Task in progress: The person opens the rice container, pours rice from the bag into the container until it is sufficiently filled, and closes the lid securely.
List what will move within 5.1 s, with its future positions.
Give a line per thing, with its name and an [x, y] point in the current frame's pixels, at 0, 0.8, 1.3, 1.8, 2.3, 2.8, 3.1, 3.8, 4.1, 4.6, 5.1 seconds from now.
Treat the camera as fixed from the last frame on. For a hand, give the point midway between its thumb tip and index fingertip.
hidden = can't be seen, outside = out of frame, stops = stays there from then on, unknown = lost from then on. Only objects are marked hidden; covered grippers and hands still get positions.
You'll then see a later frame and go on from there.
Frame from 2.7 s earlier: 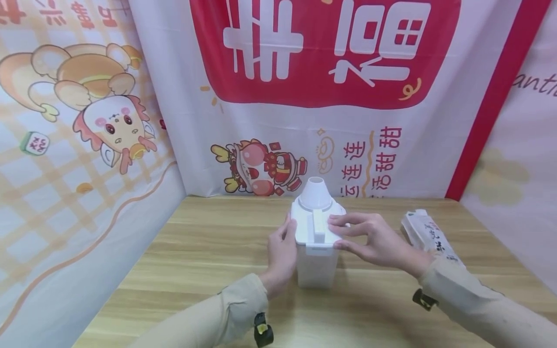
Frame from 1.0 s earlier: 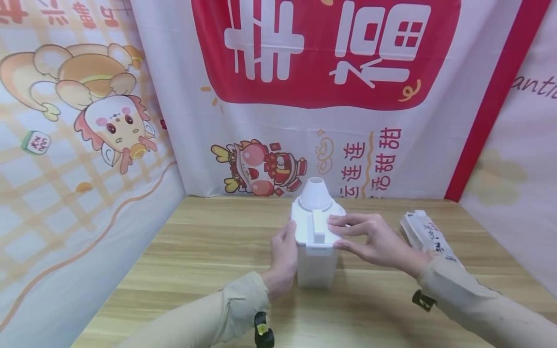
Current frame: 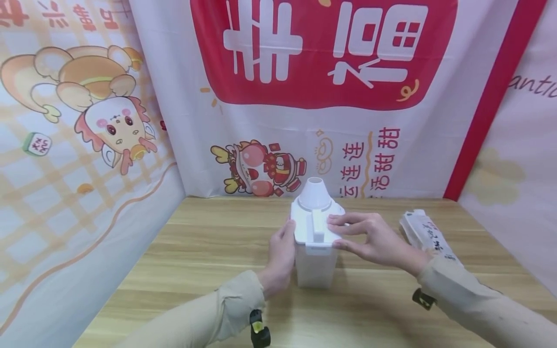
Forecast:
left hand: [286, 217] [287, 216] [290, 214] [305, 225] [310, 229] stops

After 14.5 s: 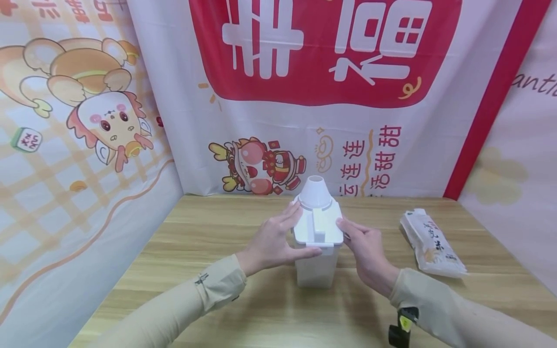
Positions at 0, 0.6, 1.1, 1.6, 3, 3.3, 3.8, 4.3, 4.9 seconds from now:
right hand: [333, 218] [333, 220] [334, 220] [333, 220] [333, 226] stops

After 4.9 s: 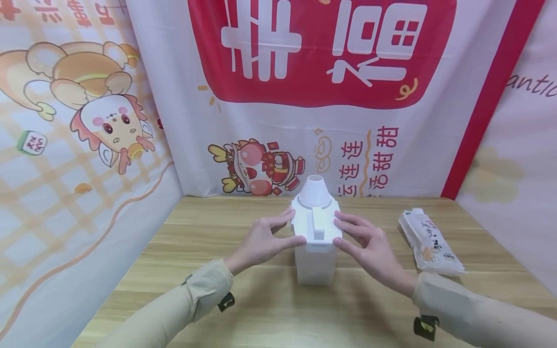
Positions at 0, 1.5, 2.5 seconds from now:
white plastic rice container with lid: [316, 234] [318, 216] [319, 212]
left hand: [297, 224] [299, 206] [300, 203]
right hand: [330, 229] [330, 211] [331, 206]

